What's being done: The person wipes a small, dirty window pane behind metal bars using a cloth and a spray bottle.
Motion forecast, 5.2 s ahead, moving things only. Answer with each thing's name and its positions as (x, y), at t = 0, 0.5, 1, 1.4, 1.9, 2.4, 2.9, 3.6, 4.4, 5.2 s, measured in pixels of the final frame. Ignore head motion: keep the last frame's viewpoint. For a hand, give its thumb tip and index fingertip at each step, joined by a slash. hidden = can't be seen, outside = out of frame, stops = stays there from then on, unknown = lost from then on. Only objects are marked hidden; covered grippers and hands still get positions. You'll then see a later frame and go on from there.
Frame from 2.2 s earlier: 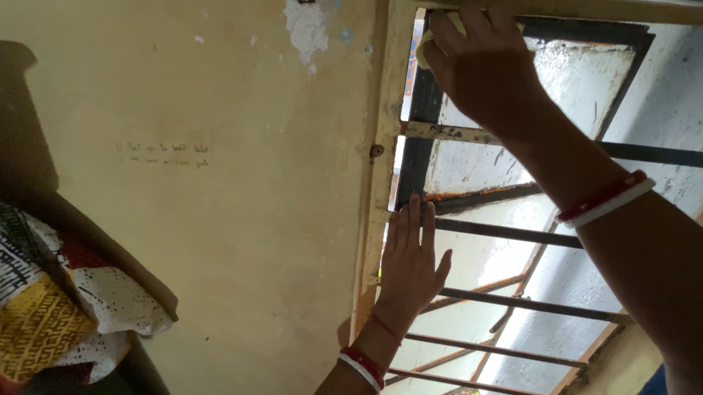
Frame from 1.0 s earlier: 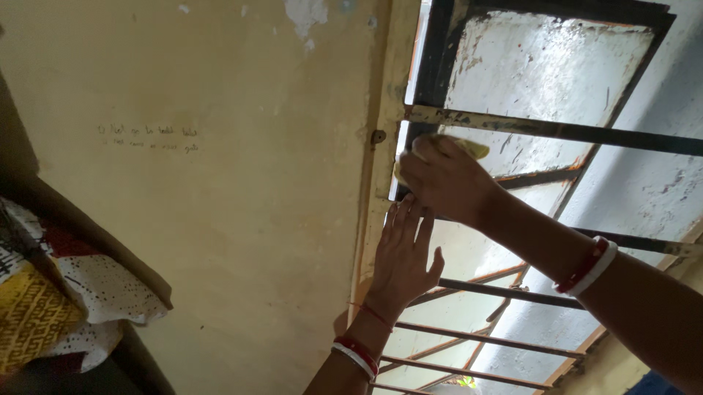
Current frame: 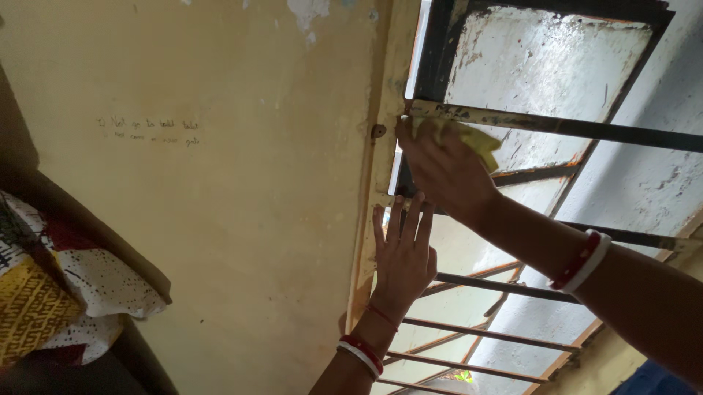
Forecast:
yellow cloth: (467, 140) (424, 174) (419, 173) (467, 136) (418, 152) (432, 174) (425, 179) (388, 237) (390, 223) (391, 236)
left hand: (425, 243)/(427, 204) (425, 244)/(426, 210) (418, 285)/(398, 241) (425, 294)/(399, 249) (422, 298)/(402, 252) (427, 296)/(402, 251) (426, 287)/(409, 245) (407, 302)/(401, 273) (400, 305)/(400, 264) (391, 310)/(396, 291)
right hand: (422, 163)/(421, 136) (425, 195)/(423, 186) (443, 190)/(424, 172) (421, 160)/(416, 150) (428, 177)/(417, 157) (449, 180)/(430, 173) (448, 193)/(425, 178) (390, 229)/(396, 211) (394, 242)/(403, 210) (396, 269)/(397, 220)

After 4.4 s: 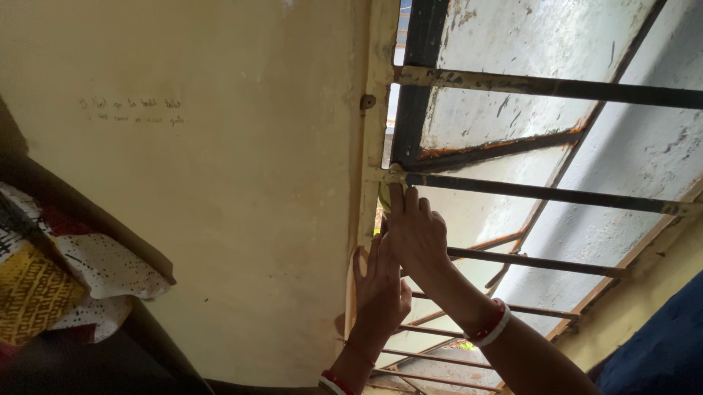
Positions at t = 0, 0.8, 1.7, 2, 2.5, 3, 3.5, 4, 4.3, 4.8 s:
yellow cloth: (386, 197) (387, 211) (387, 199) (387, 234) (398, 201) (438, 259) (437, 285) (483, 264) (477, 213) (477, 201)
left hand: (398, 280)/(397, 239) (388, 285)/(392, 266) (388, 283)/(392, 271) (388, 283)/(385, 257) (385, 284)/(389, 276) (386, 287)/(388, 278) (427, 262)/(421, 247) (407, 237)/(406, 230) (449, 255)/(441, 241) (456, 275)/(440, 241)
right hand: (390, 217)/(399, 183) (392, 244)/(393, 194) (389, 234)/(393, 182) (385, 262)/(395, 215) (397, 232)/(401, 181) (433, 250)/(413, 227) (457, 269)/(434, 254) (494, 260)/(499, 238) (483, 219)/(494, 199) (474, 203)/(480, 182)

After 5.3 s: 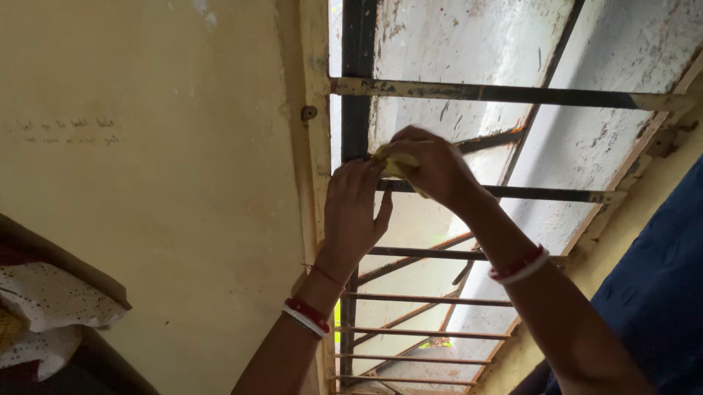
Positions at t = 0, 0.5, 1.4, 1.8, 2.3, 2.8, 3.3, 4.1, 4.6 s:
yellow cloth: (398, 166) (483, 124) (421, 20) (468, 23) (432, 9) outside (528, 95) (480, 111) (552, 17)
left hand: (387, 192)/(378, 166) (410, 208)/(393, 169) (409, 195)/(393, 181) (411, 195)/(395, 181) (426, 197)/(402, 173) (452, 150)/(443, 101) (451, 150)/(437, 101) (440, 155)/(432, 97) (438, 150)/(429, 103)
right hand: (391, 164)/(378, 152) (492, 90)/(496, 91) (426, 62)/(403, 32) (452, 68)/(457, 34) (396, 70)/(416, 14) (498, 22)/outside (516, 55)/(518, 87) (465, 76)/(466, 105) (522, 26)/(562, 2)

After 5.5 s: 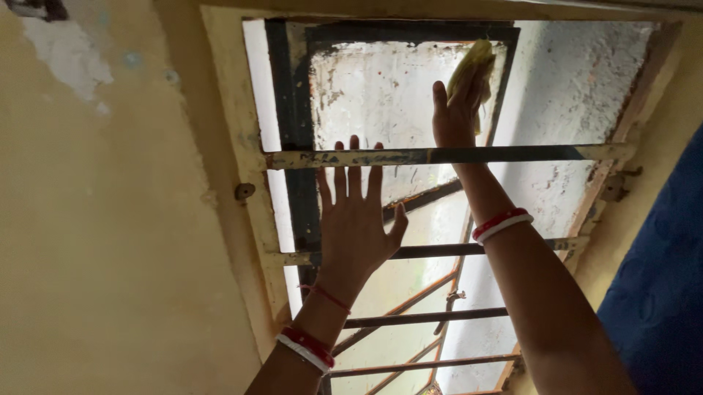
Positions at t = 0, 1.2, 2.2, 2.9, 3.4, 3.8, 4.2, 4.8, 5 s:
yellow cloth: (475, 72) (443, 59) (413, 184) (491, 106) (384, 122) (445, 76) (361, 87) (360, 195) (391, 188)
left hand: (399, 204)/(375, 148) (409, 207)/(383, 156) (414, 211)/(386, 163) (413, 206)/(387, 166) (413, 211)/(383, 156) (413, 216)/(387, 160) (405, 222)/(384, 168) (397, 220)/(380, 173) (398, 217)/(381, 180)
right hand: (434, 84)/(479, 54) (408, 96)/(431, 52) (406, 156)/(405, 178) (473, 97)/(487, 100) (360, 198)/(362, 143) (408, 102)/(439, 68) (326, 139)/(339, 84) (351, 241)/(345, 219) (357, 229)/(353, 218)

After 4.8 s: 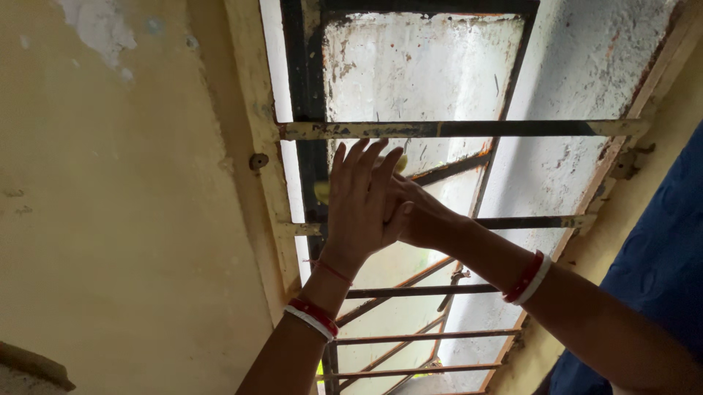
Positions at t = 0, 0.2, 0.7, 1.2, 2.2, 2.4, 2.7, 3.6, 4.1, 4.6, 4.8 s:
yellow cloth: (373, 172) (405, 165) (441, 129) (405, 50) (466, 16) (491, 24) (517, 22) (514, 92) (524, 87) stops
left hand: (412, 196)/(396, 149) (412, 194)/(396, 156) (418, 191)/(396, 177) (423, 197)/(396, 174) (428, 196)/(396, 164) (430, 198)/(397, 167) (429, 196)/(395, 166) (429, 202)/(399, 171) stops
right hand: (364, 218)/(358, 195) (369, 206)/(366, 195) (445, 126)/(451, 119) (388, 96)/(400, 50) (437, 23)/outside (482, 34)/outside (506, 55)/outside (515, 90)/(529, 72) (523, 86)/(537, 69) (511, 89)/(540, 66) (505, 79)/(521, 74)

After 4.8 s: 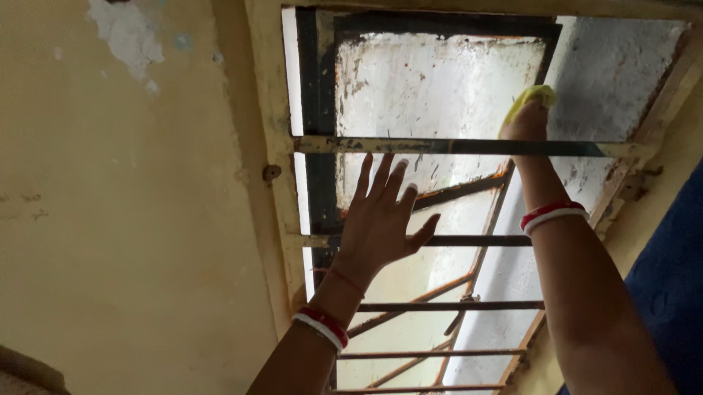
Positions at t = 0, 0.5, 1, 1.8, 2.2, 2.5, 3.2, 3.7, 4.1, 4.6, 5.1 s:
yellow cloth: (528, 105) (472, 228) (472, 394) outside outside (462, 321) hidden hidden hidden hidden hidden
blue spray bottle: hidden hidden hidden outside outside (485, 348) (481, 307) (496, 248) (593, 227) (628, 224) (630, 229)
left hand: (434, 215)/(408, 188) (433, 248)/(430, 224) (462, 379)/(459, 347) outside outside outside/(459, 329) (492, 380)/(462, 295) (528, 329)/(488, 245) (620, 310)/(591, 251) (658, 293)/(625, 248) (652, 302)/(621, 252)
right hand: (509, 101)/(525, 97) (490, 228)/(470, 203) (492, 386)/(479, 372) outside outside (506, 310)/(502, 276) (470, 255)/(491, 202) (460, 180)/(482, 119) (566, 150)/(578, 143) (603, 149)/(619, 132) (609, 157)/(629, 136)

